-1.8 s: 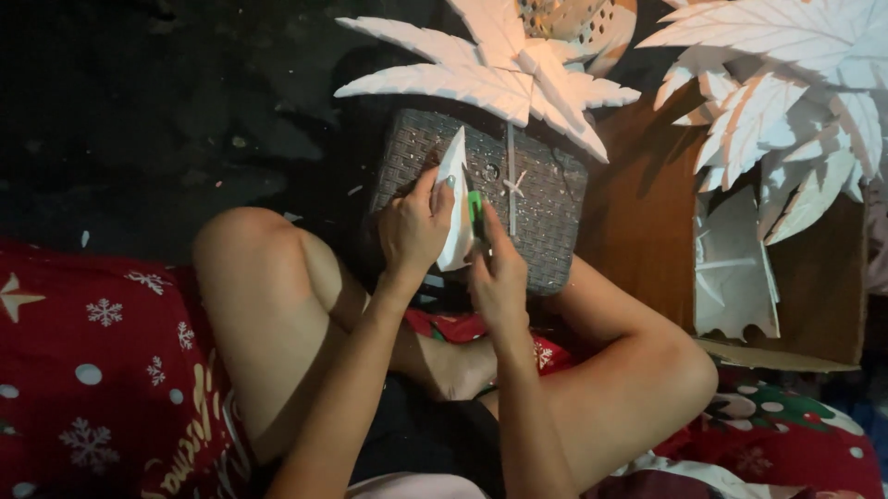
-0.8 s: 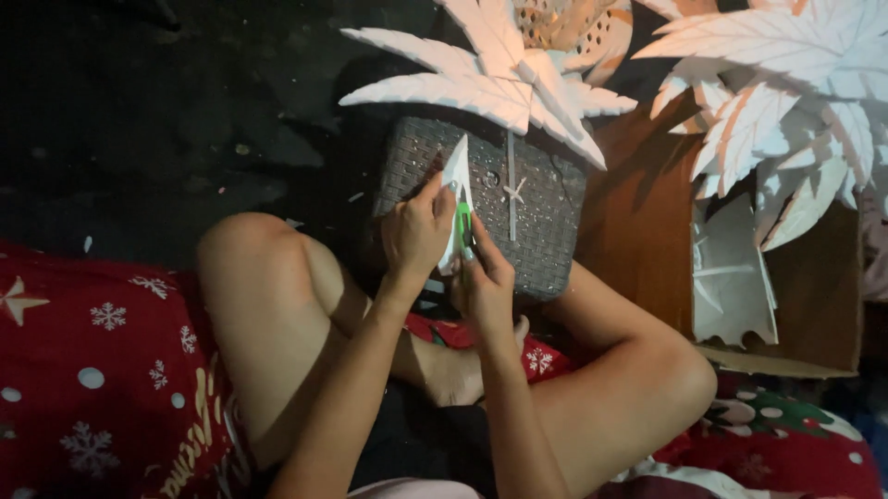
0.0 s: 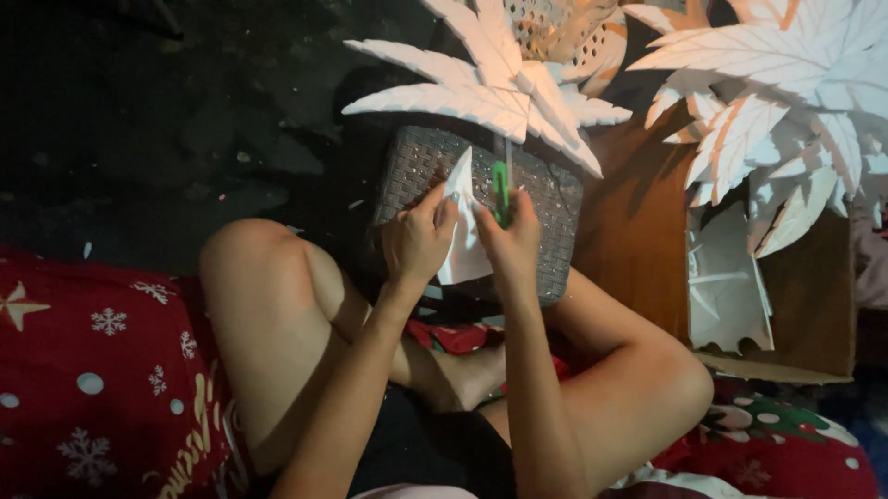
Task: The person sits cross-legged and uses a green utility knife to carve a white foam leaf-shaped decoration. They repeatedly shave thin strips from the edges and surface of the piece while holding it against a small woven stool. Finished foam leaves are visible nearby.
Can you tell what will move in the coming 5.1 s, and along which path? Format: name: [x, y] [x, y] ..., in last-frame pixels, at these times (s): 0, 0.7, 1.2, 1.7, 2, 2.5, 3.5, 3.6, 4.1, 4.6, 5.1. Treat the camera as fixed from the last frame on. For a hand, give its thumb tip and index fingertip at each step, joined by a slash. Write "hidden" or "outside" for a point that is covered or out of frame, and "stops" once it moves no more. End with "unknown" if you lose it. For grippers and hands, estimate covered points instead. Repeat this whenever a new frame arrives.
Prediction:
green utility knife: [501, 193] [482, 201] [482, 216] [474, 216] [474, 220] [474, 220] [466, 233] [465, 235] [465, 244] [481, 226] [473, 223]
right hand: [468, 208]/[488, 199] [476, 219]/[485, 197] [488, 245]/[486, 206] [482, 243]/[479, 202] [483, 243]/[478, 199] [482, 244]/[479, 203] [464, 268]/[466, 223] [469, 272]/[471, 227] [464, 264]/[470, 227] [480, 246]/[491, 203] [475, 252]/[480, 206]

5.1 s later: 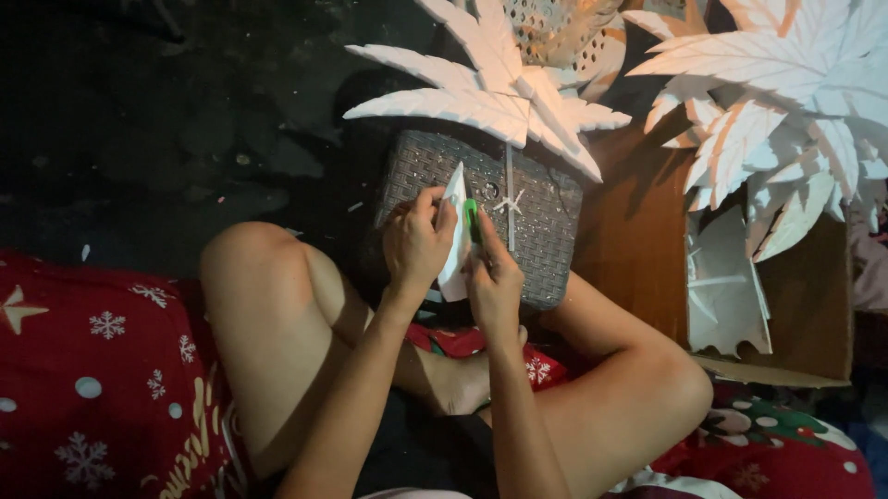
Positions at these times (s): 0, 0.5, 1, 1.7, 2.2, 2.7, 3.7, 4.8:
green utility knife: [473, 227] [473, 235] [472, 219] [472, 234] [466, 238] [467, 236] [479, 233] [508, 173]
right hand: [475, 257]/[480, 210] [477, 262]/[480, 219] [476, 250]/[474, 204] [478, 267]/[478, 221] [464, 272]/[471, 226] [464, 270]/[472, 225] [482, 251]/[474, 222] [499, 194]/[501, 185]

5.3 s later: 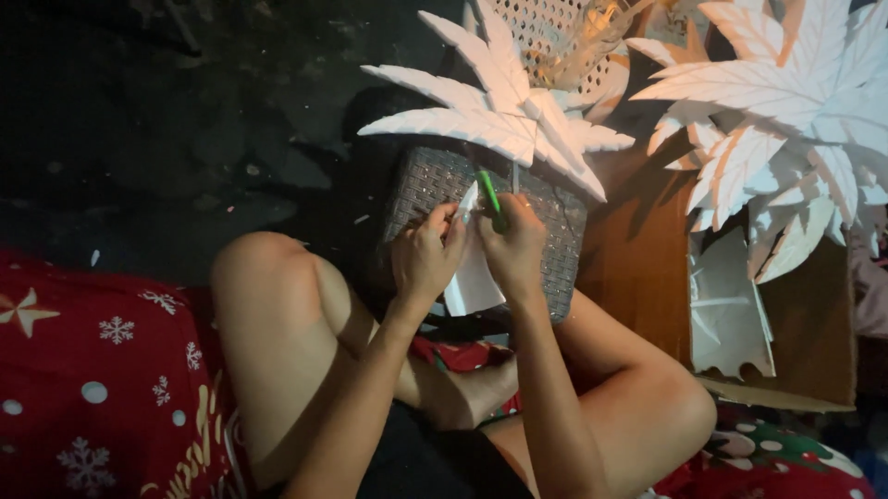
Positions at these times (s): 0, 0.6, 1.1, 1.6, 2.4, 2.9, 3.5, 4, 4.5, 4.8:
green utility knife: [493, 198] [477, 200] [518, 186] [492, 190] [533, 166] [524, 190] [494, 193] [534, 188] [503, 228] [495, 229]
right hand: [478, 219]/[480, 207] [475, 214]/[480, 207] [508, 211]/[507, 202] [476, 212]/[476, 196] [523, 196]/[519, 188] [503, 216]/[501, 201] [487, 211]/[492, 205] [520, 217]/[517, 199] [508, 254]/[510, 218] [498, 255]/[502, 218]

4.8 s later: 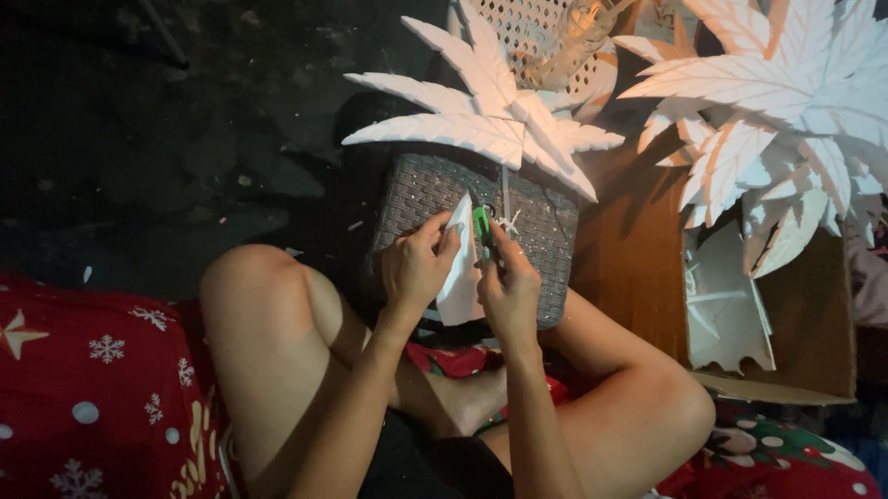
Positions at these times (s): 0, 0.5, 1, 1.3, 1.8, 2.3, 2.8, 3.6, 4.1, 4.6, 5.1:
green utility knife: [484, 234] [483, 233] [482, 240] [481, 236] [479, 247] [488, 244] [478, 238] [473, 235] [481, 256] [510, 242] [547, 262]
right hand: [488, 261]/[491, 223] [491, 259]/[495, 225] [490, 265]/[490, 231] [487, 263]/[486, 227] [491, 273]/[488, 240] [492, 276]/[496, 235] [484, 272]/[482, 235] [476, 274]/[474, 228] [487, 298]/[486, 252] [514, 272]/[515, 230] [547, 288]/[564, 251]

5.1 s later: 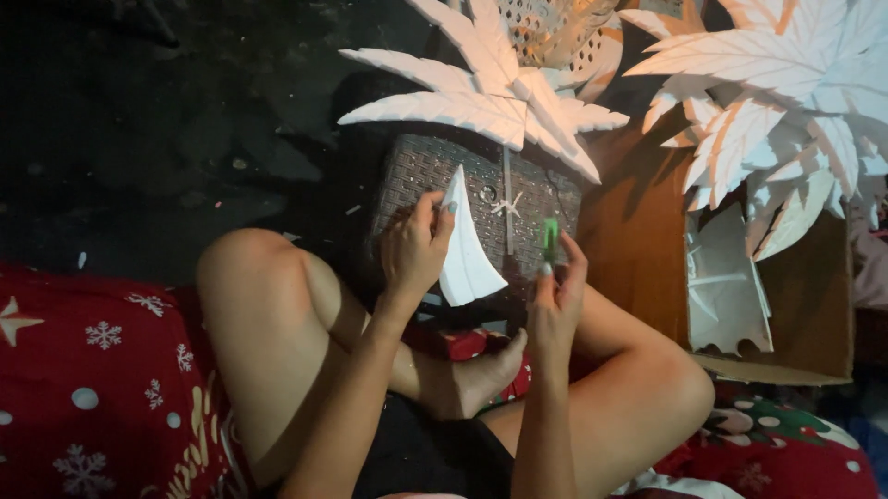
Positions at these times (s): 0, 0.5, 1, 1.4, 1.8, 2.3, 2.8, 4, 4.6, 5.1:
small white foam leaf piece: [463, 244] [461, 238] [457, 229] [447, 228] stops
green utility knife: [549, 244] [520, 225] [526, 238] [530, 250] [487, 274] [484, 268] [484, 281] [502, 276] [493, 265] [492, 286]
left hand: [449, 207]/[441, 200] [445, 205]/[436, 198] [445, 204]/[427, 193] [466, 224]/[445, 228] [460, 220]/[449, 217] [455, 218]/[436, 230] [449, 212]/[431, 233] [457, 216]/[433, 234] [463, 215]/[435, 236] [454, 212]/[433, 232]
right hand: [549, 271]/[566, 233] [508, 249]/[522, 219] [521, 257]/[531, 234] [523, 271]/[536, 245] [487, 315]/[495, 267] [490, 305]/[491, 258] [485, 342]/[491, 275] [502, 309]/[508, 265] [498, 290]/[498, 255] [497, 318]/[496, 281]

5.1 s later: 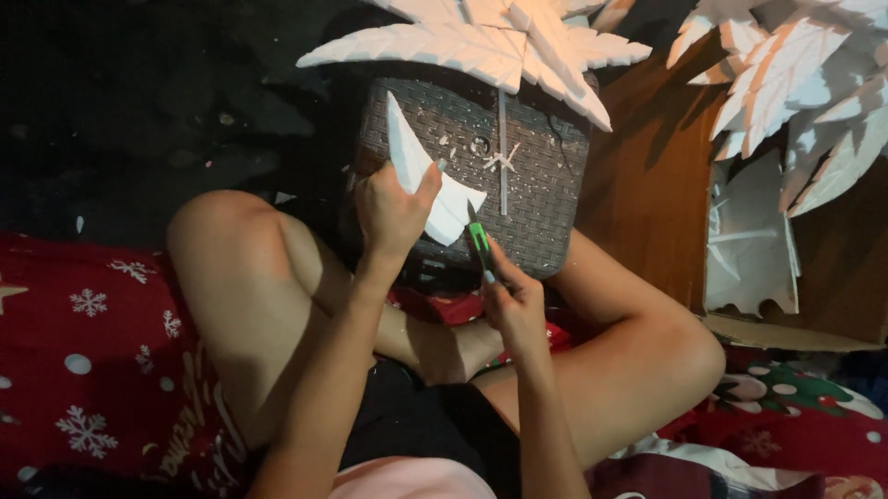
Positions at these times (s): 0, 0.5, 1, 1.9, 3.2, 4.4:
green utility knife: [481, 248] [481, 266] [497, 281] [484, 240] [478, 235] [473, 239]
right hand: [487, 283]/[485, 243] [484, 295]/[484, 257] [496, 313]/[497, 267] [487, 270]/[489, 231] [482, 258]/[483, 221] [475, 281]/[479, 233]

